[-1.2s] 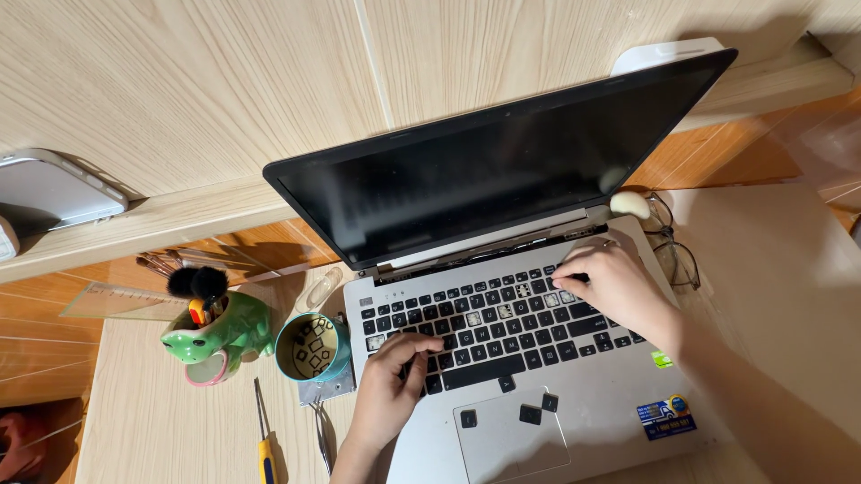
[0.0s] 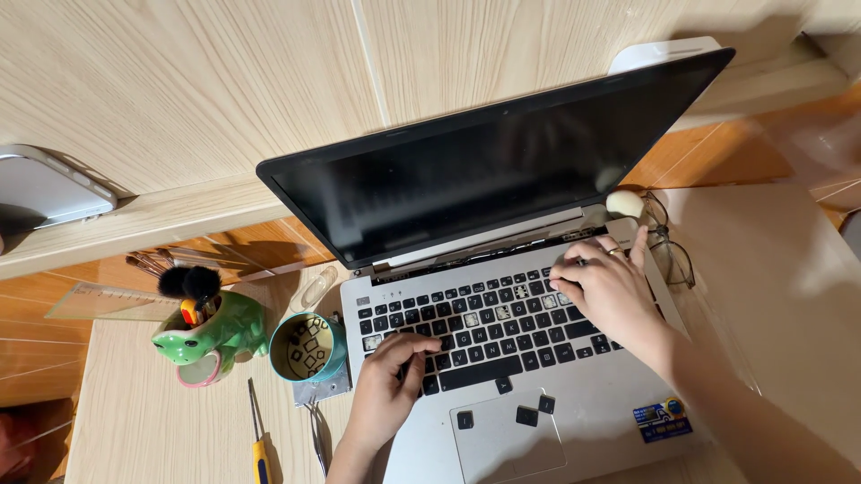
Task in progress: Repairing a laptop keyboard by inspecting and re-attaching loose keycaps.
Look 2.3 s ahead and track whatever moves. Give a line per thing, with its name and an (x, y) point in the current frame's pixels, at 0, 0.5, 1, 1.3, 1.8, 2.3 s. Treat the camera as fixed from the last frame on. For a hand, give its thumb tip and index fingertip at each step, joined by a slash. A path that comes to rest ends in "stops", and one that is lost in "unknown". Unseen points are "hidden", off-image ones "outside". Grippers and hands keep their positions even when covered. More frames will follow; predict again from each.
right hand: (556, 286)/(557, 282) (589, 315)/(555, 289) (560, 294)/(556, 279) (558, 295)/(555, 280) (569, 285)/(564, 280) (562, 283)/(565, 277)

